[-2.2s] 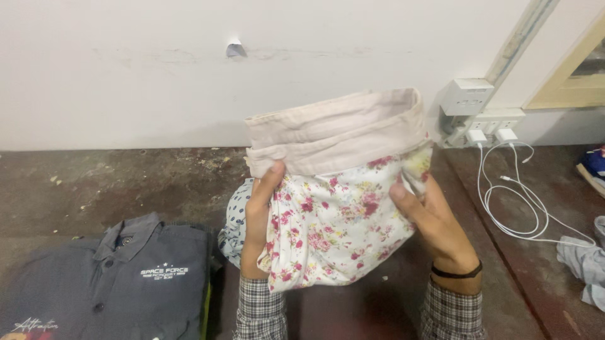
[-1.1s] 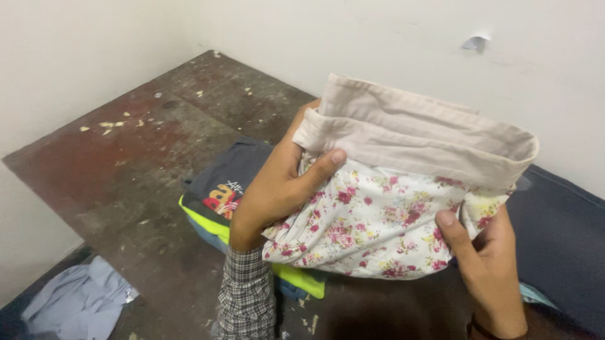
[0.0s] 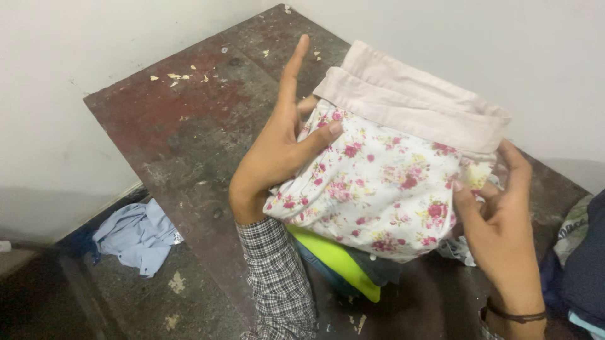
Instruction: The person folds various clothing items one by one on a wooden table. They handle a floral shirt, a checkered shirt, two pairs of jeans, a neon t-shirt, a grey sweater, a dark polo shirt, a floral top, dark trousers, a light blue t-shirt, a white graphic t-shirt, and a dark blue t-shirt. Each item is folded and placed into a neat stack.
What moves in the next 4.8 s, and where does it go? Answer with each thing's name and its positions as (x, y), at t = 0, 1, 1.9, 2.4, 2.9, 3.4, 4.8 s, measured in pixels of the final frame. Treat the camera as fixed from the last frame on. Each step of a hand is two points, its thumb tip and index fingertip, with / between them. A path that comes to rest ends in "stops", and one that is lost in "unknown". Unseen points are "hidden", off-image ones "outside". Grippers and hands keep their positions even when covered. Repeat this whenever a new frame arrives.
floral garment with cream waistband: (388, 159) (350, 180) (340, 184) (326, 174) (309, 163) stops
navy shorts with round logo: (586, 264) (586, 264) (586, 264) (586, 264) (586, 264) (586, 264) outside
left hand: (337, 130)/(296, 48) (323, 115)/(317, 76) (349, 125)/(341, 107) (349, 119)/(342, 103) outside outside outside
right hand: (457, 184)/(498, 137) (417, 178)/(450, 139) (380, 180)/(389, 148) outside outside outside outside

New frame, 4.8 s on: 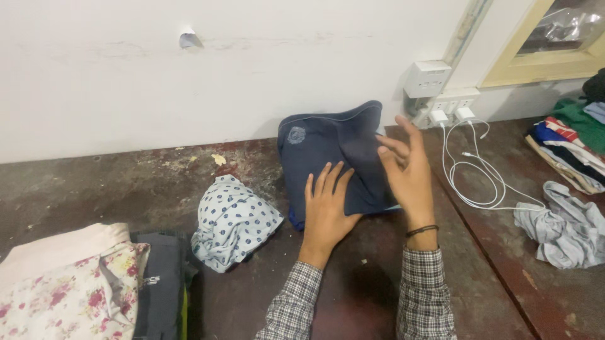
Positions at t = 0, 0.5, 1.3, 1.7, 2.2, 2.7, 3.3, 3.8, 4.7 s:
navy shorts with round logo: (338, 159) (342, 160) (344, 165) (343, 165) (340, 170) (338, 203) (341, 232) (333, 206) (323, 188)
left hand: (364, 215)/(352, 169) (320, 178)/(326, 156) (303, 174)/(280, 164) (304, 176)/(288, 161) (267, 163)/(283, 149) (238, 170)/(282, 168) (316, 208)/(312, 185) (268, 172)/(275, 162) (242, 189)/(217, 147)
right hand: (382, 150)/(401, 119) (384, 158)/(411, 112) (377, 161)/(404, 145) (379, 164)/(404, 144) (380, 166)/(401, 137) (373, 172)/(382, 144) (348, 200)/(342, 158) (373, 173)/(385, 129) (353, 178)/(398, 105)

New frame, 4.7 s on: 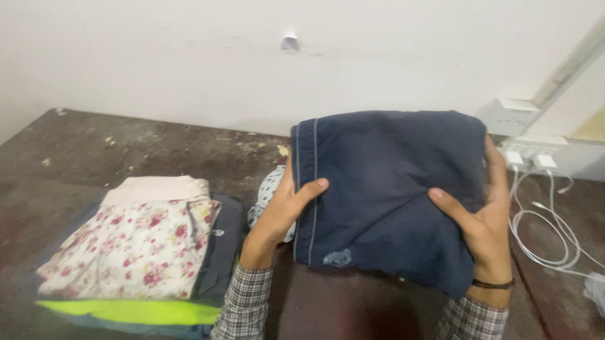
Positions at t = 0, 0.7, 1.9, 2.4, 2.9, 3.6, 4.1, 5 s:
navy shorts with round logo: (389, 196) (197, 201) (157, 242) (160, 250) (171, 253) (172, 250) (172, 235) (172, 235)
left hand: (324, 179)/(305, 140) (122, 190)/(62, 135) (99, 211)/(49, 165) (71, 221)/(20, 179) (155, 198)/(136, 177) (153, 201)/(134, 179) (148, 191)/(146, 169) (433, 221)/(428, 189)
right hand: (428, 191)/(486, 132) (255, 201)/(286, 139) (205, 216)/(220, 169) (207, 226)/(225, 171) (161, 251)/(155, 209) (161, 259)/(156, 217) (302, 233)/(304, 201) (465, 193)/(469, 185)

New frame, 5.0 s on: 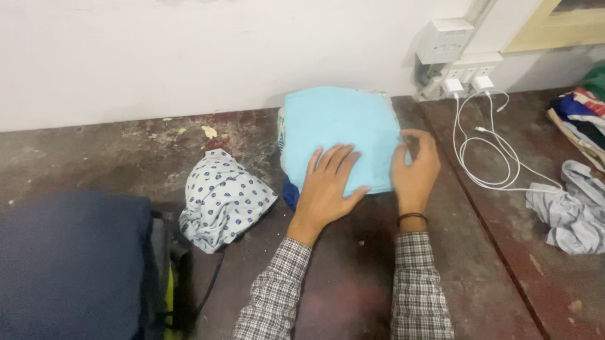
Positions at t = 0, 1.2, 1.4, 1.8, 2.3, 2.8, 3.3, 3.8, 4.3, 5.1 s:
light blue folded garment: (340, 140) (329, 135) (324, 138) (314, 141) (316, 132) (344, 152) (382, 131) (373, 126) (293, 152) (318, 171)
left hand: (370, 186)/(360, 150) (367, 198)/(338, 139) (367, 187)/(327, 130) (312, 150)/(280, 120) (323, 153)/(307, 115) (312, 178)/(317, 163) (299, 182)/(318, 201) (288, 142)/(308, 133) (233, 136)/(253, 124) (250, 158)/(247, 125)
right hand: (403, 144)/(406, 134) (362, 139)/(375, 122) (345, 142)/(353, 125) (349, 140)/(358, 120) (368, 128)/(363, 113) (360, 150)/(374, 118) (376, 134)/(419, 94) (355, 140)/(413, 98) (380, 137)/(363, 140) (351, 163)/(370, 104)

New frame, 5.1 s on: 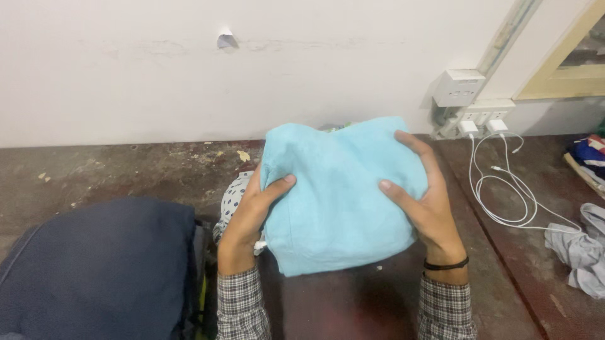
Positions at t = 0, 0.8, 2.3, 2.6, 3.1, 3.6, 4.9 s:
light blue folded garment: (340, 196) (337, 173) (176, 230) (184, 243) (172, 251) (154, 266) (93, 283)
left hand: (292, 177)/(288, 150) (211, 196)/(208, 160) outside (6, 239)/outside (64, 234)/(56, 214) (69, 231)/(50, 203) (266, 282)/(271, 237)
right hand: (381, 185)/(396, 137) (340, 190)/(374, 140) (128, 258)/(129, 187) (146, 252)/(158, 187) (94, 282)/(90, 234) (86, 284)/(77, 238) (348, 181)/(347, 170)

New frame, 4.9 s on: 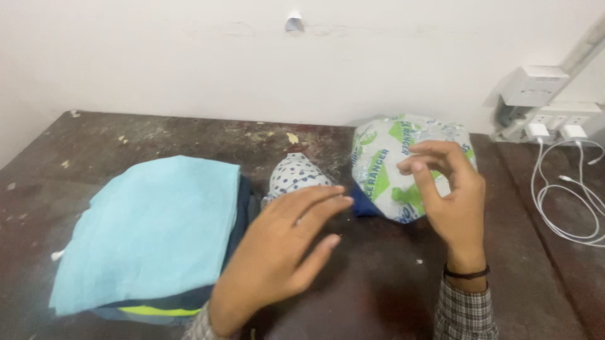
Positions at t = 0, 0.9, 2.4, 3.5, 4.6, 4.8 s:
grey Space Ranger print garment: (408, 165) (409, 167) (403, 173) (398, 162) (232, 158) (192, 179)
left hand: (334, 243)/(343, 202) (384, 171)/(378, 156) (380, 171)/(367, 146) (365, 153)/(365, 135) (78, 198)/(86, 144) (39, 202)/(40, 161)
right hand: (416, 162)/(416, 151) (458, 167)/(476, 156) (429, 165)/(452, 153) (432, 180)/(448, 131) (220, 194)/(249, 110) (182, 201)/(204, 122)

